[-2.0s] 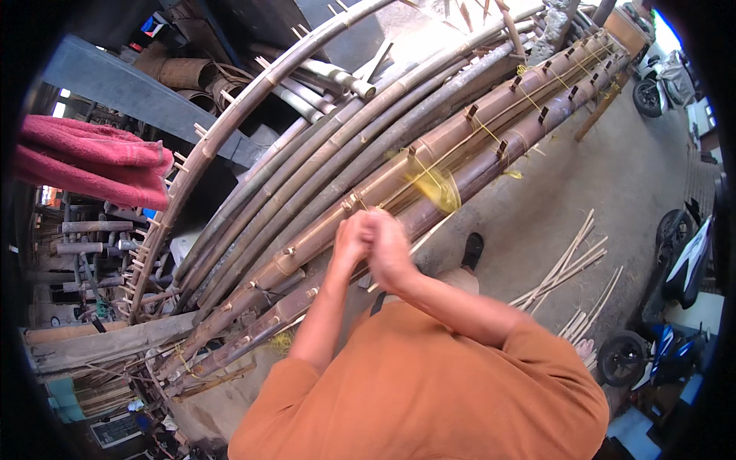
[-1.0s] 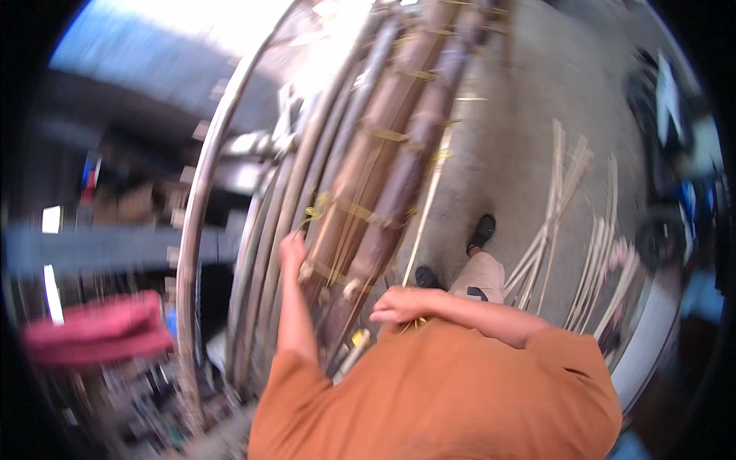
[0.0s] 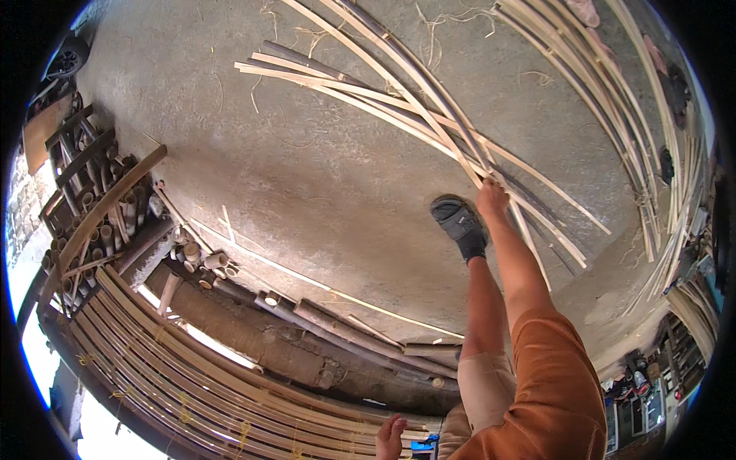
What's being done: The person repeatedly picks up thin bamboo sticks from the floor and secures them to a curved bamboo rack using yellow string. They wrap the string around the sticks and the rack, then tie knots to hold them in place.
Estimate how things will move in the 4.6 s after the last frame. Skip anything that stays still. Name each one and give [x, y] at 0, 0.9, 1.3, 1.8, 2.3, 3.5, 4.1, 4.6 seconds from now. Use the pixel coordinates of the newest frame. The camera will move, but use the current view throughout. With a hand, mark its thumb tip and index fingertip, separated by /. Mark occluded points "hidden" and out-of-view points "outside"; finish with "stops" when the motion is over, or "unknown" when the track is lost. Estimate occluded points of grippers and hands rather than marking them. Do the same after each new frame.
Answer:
thin bamboo strip: [466, 167] hidden outside hidden hidden hidden hidden hidden
yellow string: hidden hidden [113, 347] [113, 347] [113, 347] [115, 420] [96, 390] [89, 399]
yellow string: hidden hidden hidden [61, 360] [61, 360] [61, 360] [61, 360] [78, 391]
left hand: [409, 431]/[399, 416] outside outside outside/[161, 455] [100, 394]/[102, 391] [96, 394]/[99, 393] [113, 374]/[120, 375] [70, 349]/[72, 349]
right hand: [479, 191]/[484, 184] outside outside [116, 403]/[122, 401] [70, 358]/[75, 359] [96, 423]/[95, 416] [68, 370]/[71, 366] [63, 391]/[67, 390]

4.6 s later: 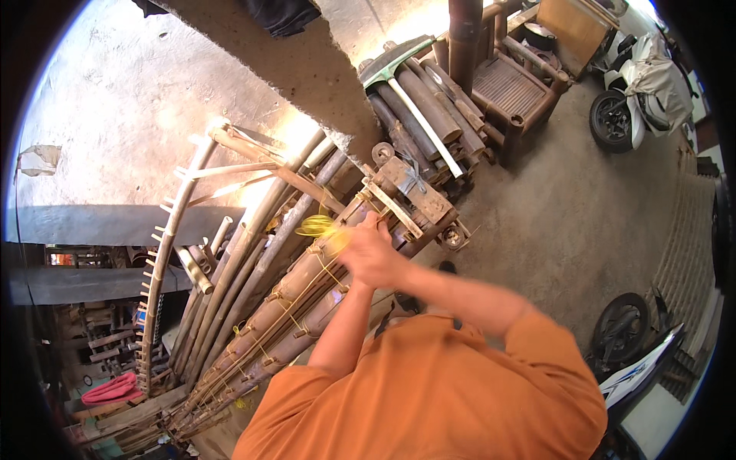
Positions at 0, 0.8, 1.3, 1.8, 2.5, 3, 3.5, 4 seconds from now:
yellow string: [333, 230] [385, 220] [380, 218] [380, 218] [380, 218] [380, 218] [380, 218] hidden
yellow string: hidden hidden [289, 314] [252, 328] [291, 316] [288, 308] stops
yellow string: hidden hidden [209, 396] [209, 396] [209, 396] [215, 373] [251, 370] [256, 341]
left hand: [388, 223]/[384, 222] [332, 160]/[336, 163] [282, 296]/[280, 291] [290, 301]/[296, 298] [270, 260]/[273, 258] [269, 328]/[265, 321] [261, 328]/[265, 325] [234, 302]/[236, 294]
right hand: [356, 241]/[352, 243] [405, 286]/[419, 289] [321, 329]/[316, 333] [245, 296]/[260, 303] [322, 366]/[326, 356] [234, 351]/[237, 356] [270, 383]/[286, 383] [270, 392]/[267, 386]

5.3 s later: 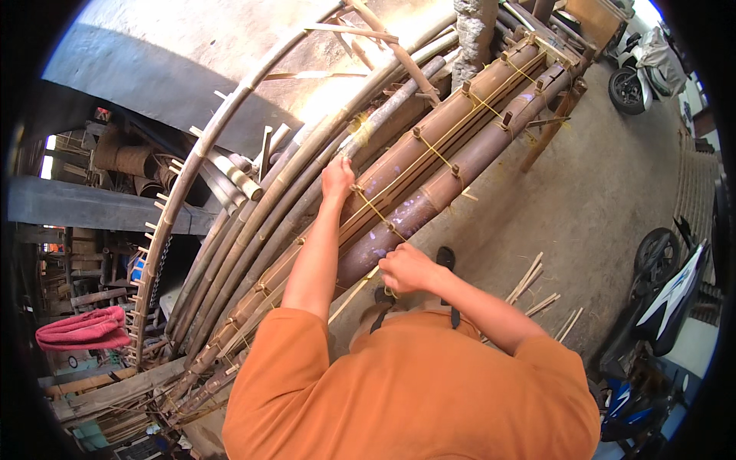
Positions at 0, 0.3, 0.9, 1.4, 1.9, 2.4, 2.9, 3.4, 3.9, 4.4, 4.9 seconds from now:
yellow string: hidden [323, 256] [283, 256] [318, 261] [319, 252] stops
yellow string: hidden hidden [260, 313] [260, 313] [255, 317] [216, 333] [253, 300] [269, 299] stops
yellow string: hidden hidden hidden hidden [232, 339] [232, 339] [232, 339] [234, 339] [236, 340] [166, 344] [210, 350]
left hand: [349, 160]/[347, 162] [312, 228]/[306, 223] [318, 248]/[321, 246] [301, 201]/[305, 201] [184, 261]/[194, 248] [286, 289]/[281, 289] [277, 285]/[284, 280] [257, 242]/[266, 243] [247, 319]/[247, 312] [256, 318]/[254, 312] [250, 318]/[255, 316]
right hand: [383, 279]/[390, 277] [360, 275]/[349, 284] [294, 276]/[308, 285] [348, 314]/[360, 314] [325, 331]/[328, 327] [222, 326]/[229, 327] [235, 278]/[252, 283] [294, 339]/[307, 340] [268, 341]/[263, 342] [171, 356]/[180, 353] [221, 338]/[234, 343]

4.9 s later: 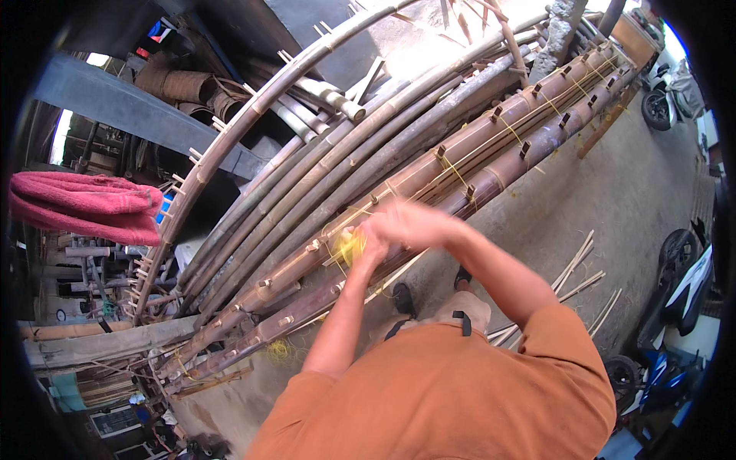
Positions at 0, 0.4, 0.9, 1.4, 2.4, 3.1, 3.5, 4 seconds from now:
thin bamboo strip: hidden hidden hidden hidden [557, 326] [540, 309] [581, 306] [688, 243]
yellow string: hidden [332, 255] [337, 258] [309, 244] hidden hidden hidden hidden
yellow string: [348, 242] [393, 218] [388, 221] [388, 221] hidden hidden hidden hidden
left hand: [386, 219]/[388, 221] [358, 157]/[363, 157] [333, 257]/[332, 253] [337, 253]/[341, 252] [427, 179]/[424, 171] [512, 351]/[516, 339] [500, 350]/[499, 340] [585, 256]/[582, 243]
right hand: [368, 225]/[380, 239] [396, 280]/[408, 283] [372, 276]/[361, 284] [295, 224]/[313, 230] [452, 284]/[451, 277] [504, 327]/[506, 331] [542, 318]/[541, 321] [652, 237]/[645, 233]

